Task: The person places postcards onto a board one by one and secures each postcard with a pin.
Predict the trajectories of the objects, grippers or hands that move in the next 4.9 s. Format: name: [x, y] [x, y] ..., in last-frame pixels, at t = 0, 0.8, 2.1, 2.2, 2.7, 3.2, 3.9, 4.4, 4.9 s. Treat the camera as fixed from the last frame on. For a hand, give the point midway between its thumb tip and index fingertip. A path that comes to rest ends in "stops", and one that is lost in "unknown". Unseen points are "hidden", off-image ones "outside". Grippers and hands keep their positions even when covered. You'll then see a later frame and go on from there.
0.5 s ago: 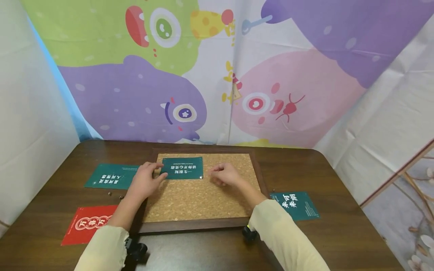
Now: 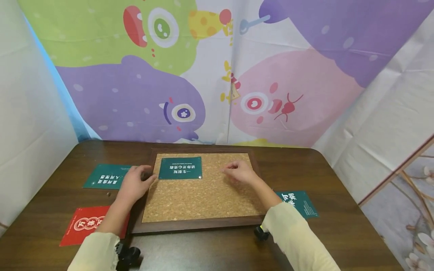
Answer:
teal postcard with large white calligraphy: [294, 204] [294, 204] [293, 205] [293, 205] [293, 203] [295, 198] [285, 180] [276, 173] [269, 169]
right hand: [221, 169] [253, 169] [296, 191] [296, 191] [298, 188] [301, 179] [294, 166] [285, 160] [278, 156]

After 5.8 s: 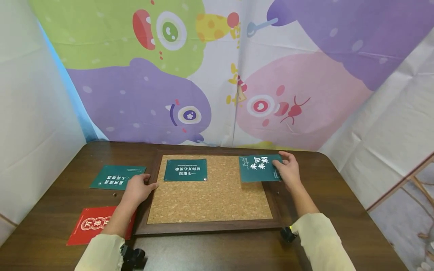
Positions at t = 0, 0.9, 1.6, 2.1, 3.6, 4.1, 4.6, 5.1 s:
teal postcard with large white calligraphy: [261, 169] [249, 167] [243, 167] [240, 168] [231, 170] stops
right hand: [271, 155] [260, 154] [254, 154] [250, 156] [241, 160] [241, 160] [241, 160] [240, 164]

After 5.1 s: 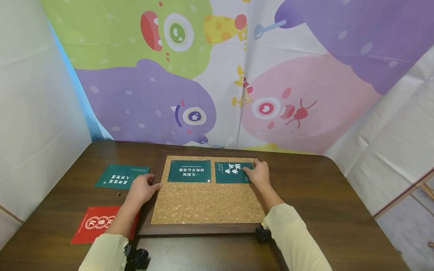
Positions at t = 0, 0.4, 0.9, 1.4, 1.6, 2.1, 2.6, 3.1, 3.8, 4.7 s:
right hand: [244, 167] [247, 162] [258, 163] [269, 167] [272, 170] [279, 173] [280, 178] [281, 185] [278, 192] [277, 194]

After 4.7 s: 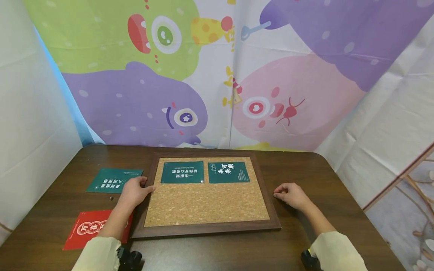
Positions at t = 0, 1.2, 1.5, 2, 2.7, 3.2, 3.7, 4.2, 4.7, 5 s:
small metal thumbtack: [275, 194] [268, 186] [263, 185] [260, 184] [253, 180] [250, 181] stops
left hand: [152, 181] [170, 169] [179, 168] [190, 168] [203, 171] [212, 173] [218, 174] [220, 177] stops
right hand: [270, 191] [263, 184] [260, 183] [255, 182] [249, 179] [246, 180] stops

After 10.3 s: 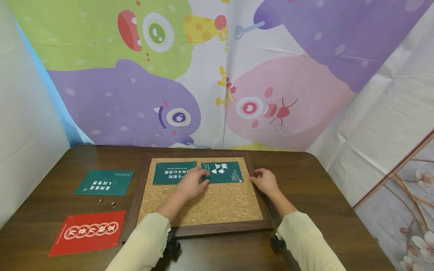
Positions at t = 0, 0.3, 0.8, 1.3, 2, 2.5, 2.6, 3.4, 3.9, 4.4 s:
left hand: [208, 176] [204, 175] [197, 172] [185, 169] [153, 166] [130, 168] [126, 169] [98, 177] [87, 182] [88, 185]

